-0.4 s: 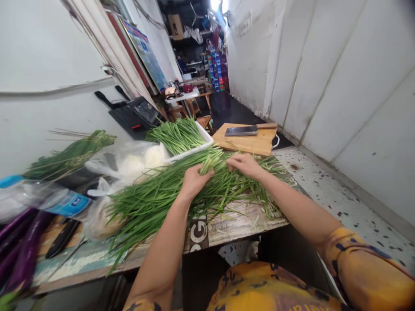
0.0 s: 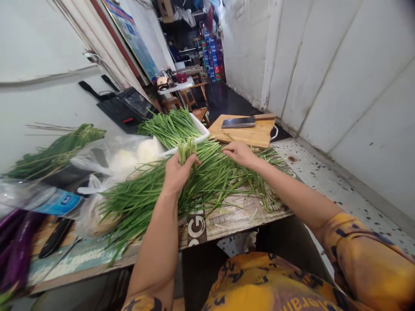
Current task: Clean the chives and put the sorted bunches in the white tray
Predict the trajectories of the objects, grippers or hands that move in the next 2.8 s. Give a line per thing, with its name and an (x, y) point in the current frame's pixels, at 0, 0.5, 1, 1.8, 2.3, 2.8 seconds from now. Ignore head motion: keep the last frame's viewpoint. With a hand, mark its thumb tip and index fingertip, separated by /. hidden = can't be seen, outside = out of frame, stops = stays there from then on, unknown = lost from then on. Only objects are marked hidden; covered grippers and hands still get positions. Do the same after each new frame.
bunch of green chives: (179, 175) (177, 173) (187, 172) stops
left hand: (197, 155)/(198, 159) (196, 155)/(194, 154) (212, 163)/(211, 159) (213, 163)/(212, 166) (217, 166)/(214, 169) (213, 167)/(211, 169)
right hand: (222, 149)/(220, 153) (212, 155)/(211, 155) (213, 162)/(213, 162) (221, 152)/(222, 147) (221, 164)/(223, 167) (236, 155)/(239, 159)

